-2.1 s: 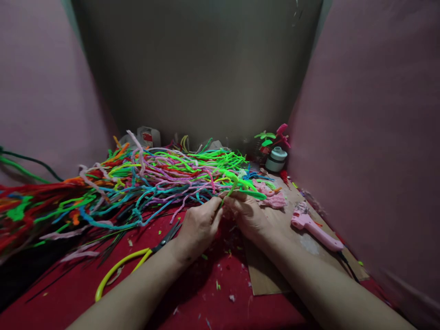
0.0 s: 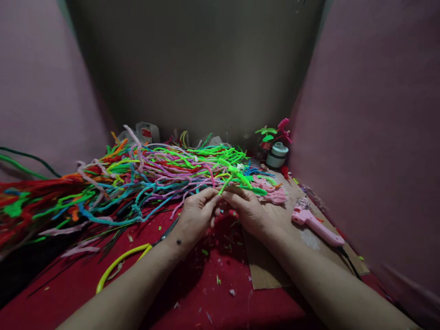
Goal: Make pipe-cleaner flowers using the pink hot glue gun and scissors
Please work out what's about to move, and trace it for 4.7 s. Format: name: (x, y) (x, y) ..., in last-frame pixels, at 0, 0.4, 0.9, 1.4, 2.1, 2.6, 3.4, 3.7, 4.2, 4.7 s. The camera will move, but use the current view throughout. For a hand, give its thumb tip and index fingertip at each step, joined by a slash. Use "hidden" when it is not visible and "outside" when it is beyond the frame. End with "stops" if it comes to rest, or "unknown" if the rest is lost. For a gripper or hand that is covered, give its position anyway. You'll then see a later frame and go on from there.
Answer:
green pipe-cleaner flower: (235, 175) (237, 175) (243, 178) (241, 180) (237, 175) (238, 177) (236, 182) (238, 181) (232, 190) (226, 200)
left hand: (224, 196)/(225, 204) (226, 195)/(227, 205) (228, 198)/(227, 201) (223, 198)/(224, 205) (226, 196)/(223, 200) (229, 196)/(225, 207) (226, 198)/(226, 201) (226, 199)/(227, 200) (211, 190)/(214, 191) (228, 212)/(224, 215)
right hand: (223, 195)/(221, 200) (225, 195)/(221, 195) (229, 193)/(226, 195) (225, 193)/(224, 198) (225, 194)/(217, 193) (226, 195)/(222, 195) (226, 194)/(227, 196) (226, 195)/(223, 193) (229, 199)/(226, 200) (224, 207)/(221, 205)

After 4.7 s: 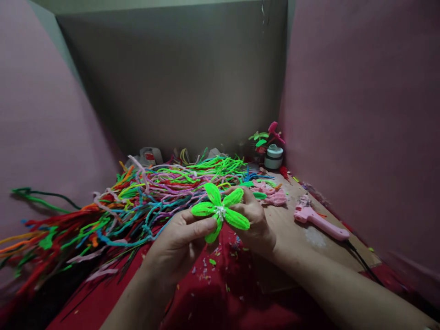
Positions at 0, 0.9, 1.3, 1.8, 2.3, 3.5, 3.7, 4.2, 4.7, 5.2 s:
green pipe-cleaner flower: (221, 210) (221, 211) (220, 212) (220, 212) hidden (231, 181) (230, 179) (246, 175) (242, 180) (237, 186)
left hand: (220, 221)/(219, 224) (221, 224)/(220, 225) (226, 238)/(225, 234) (235, 237)/(231, 230) (212, 225)/(213, 215) (225, 204)/(223, 213) (226, 201)/(223, 210) (230, 193)/(233, 199) (230, 195)/(227, 205) (226, 204)/(227, 213)

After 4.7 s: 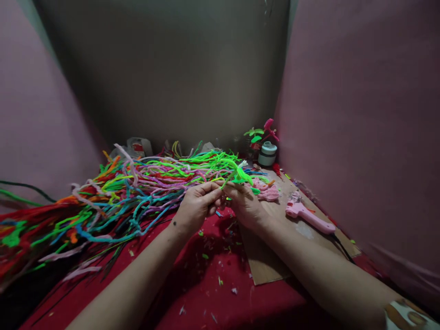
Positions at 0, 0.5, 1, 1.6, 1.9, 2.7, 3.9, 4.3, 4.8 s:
green pipe-cleaner flower: (238, 174) (233, 180) (224, 178) (224, 181) (221, 181) (229, 180) (234, 182) stops
left hand: (225, 189)/(222, 199) (221, 198)/(221, 208) (222, 201)/(221, 210) (217, 207)/(221, 211) (214, 207)/(219, 216) (220, 202)/(223, 209) (224, 205)/(225, 205) (223, 202)/(221, 211) (221, 199)/(218, 209)
right hand: (224, 189)/(218, 189) (221, 193)/(217, 196) (216, 199)/(210, 201) (217, 202)/(217, 210) (216, 203)/(215, 207) (218, 198)/(217, 203) (223, 199)/(223, 203) (221, 201)/(220, 206) (220, 201)/(216, 200)

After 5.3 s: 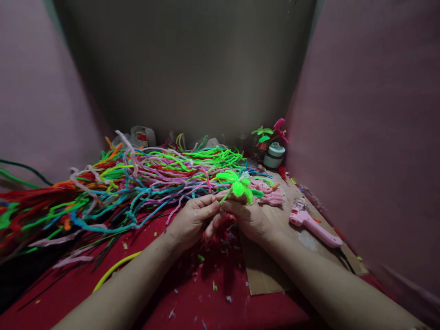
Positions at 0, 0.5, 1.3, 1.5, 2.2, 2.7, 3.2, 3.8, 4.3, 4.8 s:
left hand: (223, 201)/(224, 210) (223, 206)/(225, 211) (225, 205)/(221, 212) (223, 207)/(223, 213) (223, 208)/(225, 212) (225, 203)/(220, 215) (225, 205)/(224, 217) (220, 208)/(220, 199) (221, 207)/(226, 208) (216, 214)/(226, 213)

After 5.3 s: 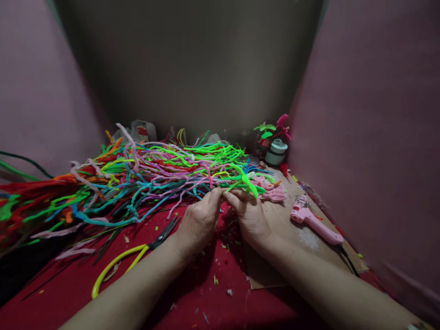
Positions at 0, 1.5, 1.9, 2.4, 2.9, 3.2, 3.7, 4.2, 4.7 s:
green pipe-cleaner flower: (245, 181) (240, 172) (246, 165) (251, 161) (246, 164) stops
small white spool: hidden (235, 200) (238, 195) (243, 196) (240, 199) (240, 201) (238, 201) (241, 199) (238, 206)
left hand: (219, 203)/(225, 199) (217, 193)/(216, 190) (221, 193)/(222, 200) (219, 208)/(217, 205) (218, 217)/(219, 213) (222, 222)/(221, 217) stops
right hand: (225, 193)/(224, 194) (230, 191)/(229, 189) (242, 188)/(237, 186) (251, 187)/(245, 185) (247, 191)/(241, 191) (247, 194)/(242, 196) (247, 194)/(241, 193) (249, 191)/(244, 193) (245, 198)/(240, 200)

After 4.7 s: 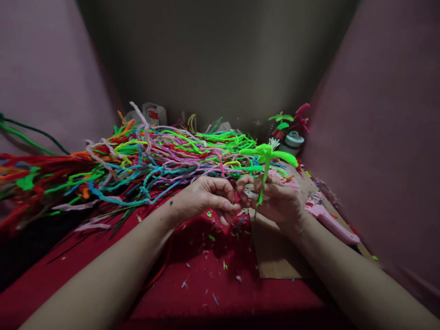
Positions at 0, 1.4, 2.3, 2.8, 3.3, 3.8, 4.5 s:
green pipe-cleaner flower: (267, 155) (260, 156) (265, 153) (260, 157) (259, 156) (254, 165) (256, 159)
small white spool: (256, 195) (255, 194) (255, 186) (253, 190) (252, 190) hidden hidden
left hand: (238, 209)/(234, 205) (234, 214)/(232, 212) (229, 187)/(229, 185) (229, 182)/(233, 183) (230, 176)/(229, 181) (238, 191)/(241, 195) (246, 186)/(238, 191)
right hand: (264, 187)/(259, 189) (264, 186)/(260, 187) (259, 178)/(255, 176) (253, 181)/(253, 178) (249, 180)/(250, 179) (240, 184)/(238, 186) (243, 186)/(240, 180)

